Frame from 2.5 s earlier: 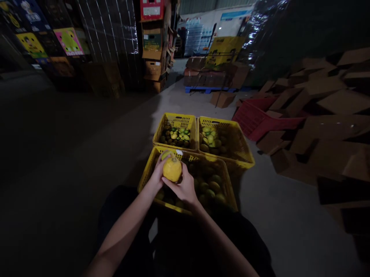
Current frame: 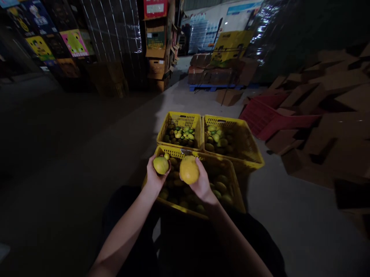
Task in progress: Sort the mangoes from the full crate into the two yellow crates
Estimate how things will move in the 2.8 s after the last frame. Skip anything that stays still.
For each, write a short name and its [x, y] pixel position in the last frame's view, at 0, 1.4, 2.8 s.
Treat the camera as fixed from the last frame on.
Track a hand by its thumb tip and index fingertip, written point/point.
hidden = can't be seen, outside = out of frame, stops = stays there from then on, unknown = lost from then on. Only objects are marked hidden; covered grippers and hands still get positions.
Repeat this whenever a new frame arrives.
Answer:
large round yellow mango: [189, 170] [192, 181] [191, 165]
small green mango: [161, 165] [166, 180] [174, 162]
left hand: [157, 156]/[158, 156] [168, 162]/[169, 173] [178, 168]/[170, 157]
right hand: [195, 157]/[189, 158] [196, 163]/[184, 166] [186, 171]/[191, 159]

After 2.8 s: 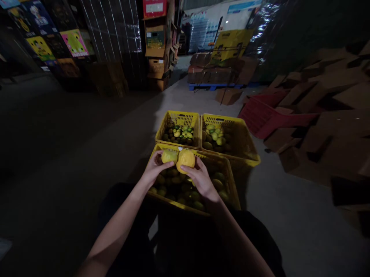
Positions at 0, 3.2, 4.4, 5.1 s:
large round yellow mango: [186, 161] [212, 140] stops
large yellow-green mango: hidden hidden [212, 156] [241, 165]
left hand: [174, 163]/[166, 153] [173, 184]/[169, 178] [173, 181]/[169, 177] [183, 184]/[184, 173]

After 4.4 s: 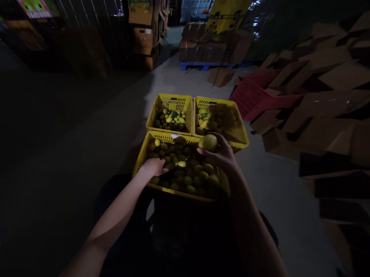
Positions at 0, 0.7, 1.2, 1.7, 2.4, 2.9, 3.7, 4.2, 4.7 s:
large yellow-green mango: [208, 143] [238, 151] [233, 146] [201, 154] [187, 147] [184, 147] [186, 154] [189, 153] [183, 159]
small yellow mango: hidden hidden hidden [173, 152] [171, 143] [168, 143] [171, 152] [167, 150] [164, 154]
left hand: [168, 171]/[163, 166] [177, 170]/[178, 160] unknown
right hand: [197, 149]/[206, 134] [228, 155]/[240, 139] [222, 152]/[236, 135] [197, 167]/[202, 139] [187, 151]/[188, 141] [190, 145]/[188, 142] [179, 152]/[182, 148] [190, 140]/[185, 149] [182, 148]/[181, 149]

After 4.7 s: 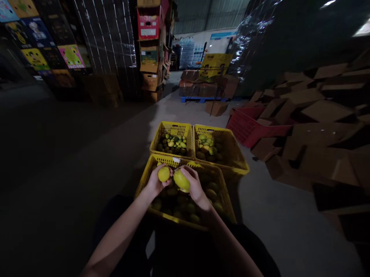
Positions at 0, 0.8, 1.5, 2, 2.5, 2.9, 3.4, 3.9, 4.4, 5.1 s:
large yellow-green mango: [182, 179] [187, 173] [186, 171] [183, 176] [180, 172] [186, 165] [186, 163] [182, 171] [179, 173] [180, 169]
small yellow mango: [164, 174] [165, 169] [164, 166] [163, 166] [169, 167] [172, 164] [171, 161] [169, 165] [167, 168] [163, 168]
left hand: [166, 164]/[169, 170] [162, 162]/[170, 162] [159, 161]/[172, 165] [159, 159]/[170, 167] [169, 162]/[169, 163] [176, 172]/[171, 161] [171, 165]/[167, 160] [165, 160]/[170, 163] [163, 162]/[169, 167] [165, 168]/[162, 165]
right hand: [180, 168]/[180, 170] [189, 162]/[183, 164] [189, 162]/[183, 166] [184, 165]/[179, 173] [181, 165]/[181, 165] [179, 171]/[191, 159] [187, 166]/[192, 159] [185, 163]/[181, 161] [177, 170]/[176, 167] [176, 173]/[178, 162]

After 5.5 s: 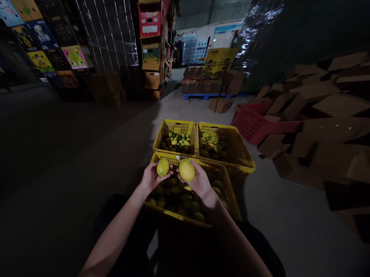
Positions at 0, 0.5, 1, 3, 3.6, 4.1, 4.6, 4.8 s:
large yellow-green mango: [187, 170] [187, 179] [187, 171] hidden hidden hidden hidden hidden
small yellow mango: [163, 167] [161, 178] [163, 169] hidden hidden hidden hidden hidden
smooth yellow-green mango: hidden hidden hidden hidden hidden hidden [172, 183] [200, 171]
left hand: [159, 163]/[167, 161] [167, 165]/[167, 175] [162, 162]/[166, 160] [161, 190]/[160, 184] [165, 205]/[162, 201] unknown
right hand: [189, 160]/[183, 163] [186, 165]/[181, 170] [189, 164]/[185, 164] [223, 159]/[218, 157] [207, 168]/[202, 162] [206, 164]/[205, 162] [203, 165]/[201, 163] [208, 163]/[203, 163]

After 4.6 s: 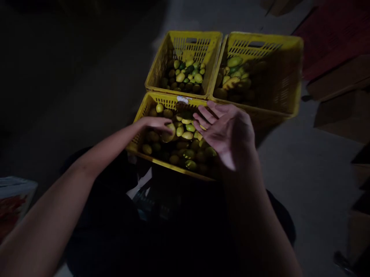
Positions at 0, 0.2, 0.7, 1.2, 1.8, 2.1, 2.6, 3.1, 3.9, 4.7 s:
smooth yellow-green mango: [168, 132] [206, 117] [212, 124] [218, 119] [207, 127] [213, 124] [180, 92] [183, 108] [178, 111] [176, 120]
spotted yellow-green mango: hidden hidden hidden hidden [176, 116] [179, 106] [152, 101] [149, 101] [153, 107] [150, 111]
left hand: [170, 134]/[171, 126] [200, 94]/[196, 109] [164, 153]/[164, 151] unknown
right hand: [214, 108]/[213, 104] [225, 103]/[215, 103] [215, 106]/[214, 104] [225, 106]/[221, 106] [217, 114]/[221, 108] [233, 106]/[214, 103] [192, 104]/[182, 89] [202, 76]/[183, 101] [190, 87]/[180, 94] [183, 95]/[174, 106]

